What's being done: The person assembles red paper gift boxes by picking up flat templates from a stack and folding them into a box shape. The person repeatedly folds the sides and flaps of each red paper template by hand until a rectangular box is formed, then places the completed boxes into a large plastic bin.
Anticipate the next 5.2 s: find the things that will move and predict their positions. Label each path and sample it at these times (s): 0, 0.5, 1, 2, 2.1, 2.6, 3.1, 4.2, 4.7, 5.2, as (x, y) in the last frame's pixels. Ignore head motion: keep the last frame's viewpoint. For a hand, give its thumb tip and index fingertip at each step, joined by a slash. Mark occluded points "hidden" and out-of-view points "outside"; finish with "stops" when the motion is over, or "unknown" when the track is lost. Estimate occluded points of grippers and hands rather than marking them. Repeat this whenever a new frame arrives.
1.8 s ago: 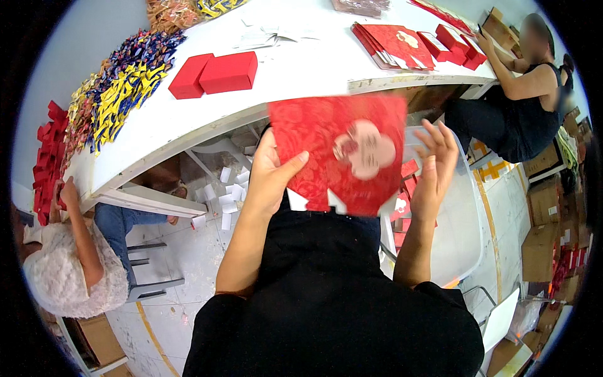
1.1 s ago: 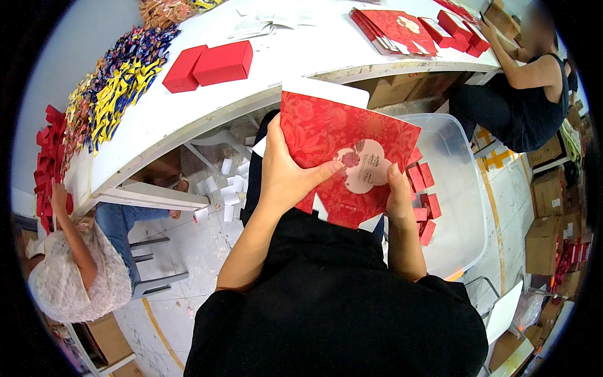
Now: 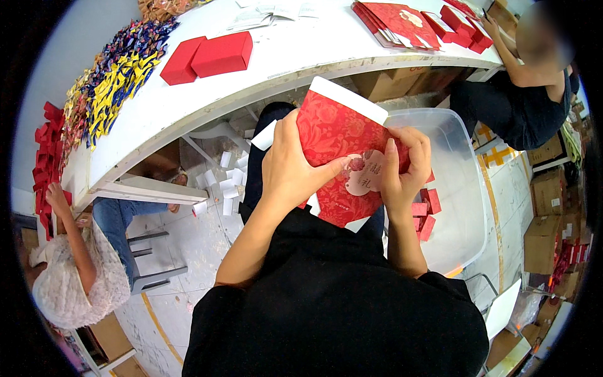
red patterned paper gift box: (345, 153) (346, 155) (347, 158) (317, 134) (312, 133) (341, 140) (347, 145) (328, 143) (340, 146) (345, 156)
left hand: (347, 160)/(300, 110) (348, 162)/(302, 114) (355, 172)/(318, 123) (282, 149)/(296, 120) (287, 147)/(290, 106) (278, 128)/(323, 130) (337, 163)/(323, 126) (308, 135)/(306, 124) (312, 141)/(317, 125) (312, 143)/(321, 128)
right hand: (391, 143)/(394, 133) (389, 142)/(391, 132) (381, 141)/(389, 131) (377, 147)/(398, 103) (369, 163)/(367, 120) (369, 163)/(373, 130) (391, 147)/(376, 124) (344, 171)/(358, 116) (353, 153)/(364, 121) (365, 157)/(365, 131)

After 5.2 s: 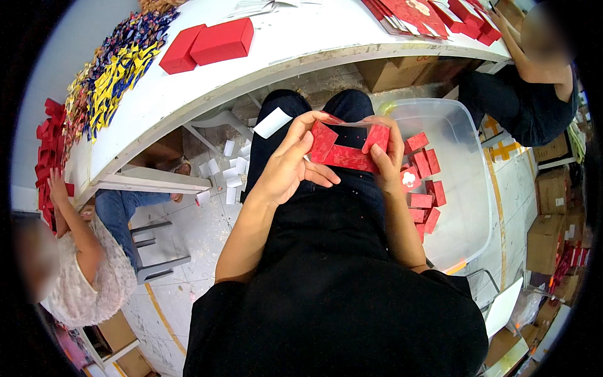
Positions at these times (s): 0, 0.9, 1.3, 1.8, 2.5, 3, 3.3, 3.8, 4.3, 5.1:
red patterned paper gift box: (349, 145) (341, 146) (336, 140) (332, 136) (330, 116) (335, 113) (332, 118) (327, 114) (325, 110) (325, 115)
left hand: (313, 131)/(323, 115) (320, 145)/(317, 121) (317, 143)/(315, 118) (315, 139)/(309, 114) (319, 141)/(304, 111) (316, 131)/(308, 109) (315, 135)/(307, 112) (310, 134)/(301, 105) (307, 128)/(302, 105) (301, 126)/(299, 103)
right hand: (369, 147)/(370, 119) (360, 147)/(357, 129) (358, 146)/(352, 133) (344, 155)/(348, 131) (342, 139)/(356, 114) (347, 136)/(364, 120) (348, 136)/(360, 120) (347, 138)/(356, 112) (345, 130)/(353, 115) (347, 134)/(354, 117)

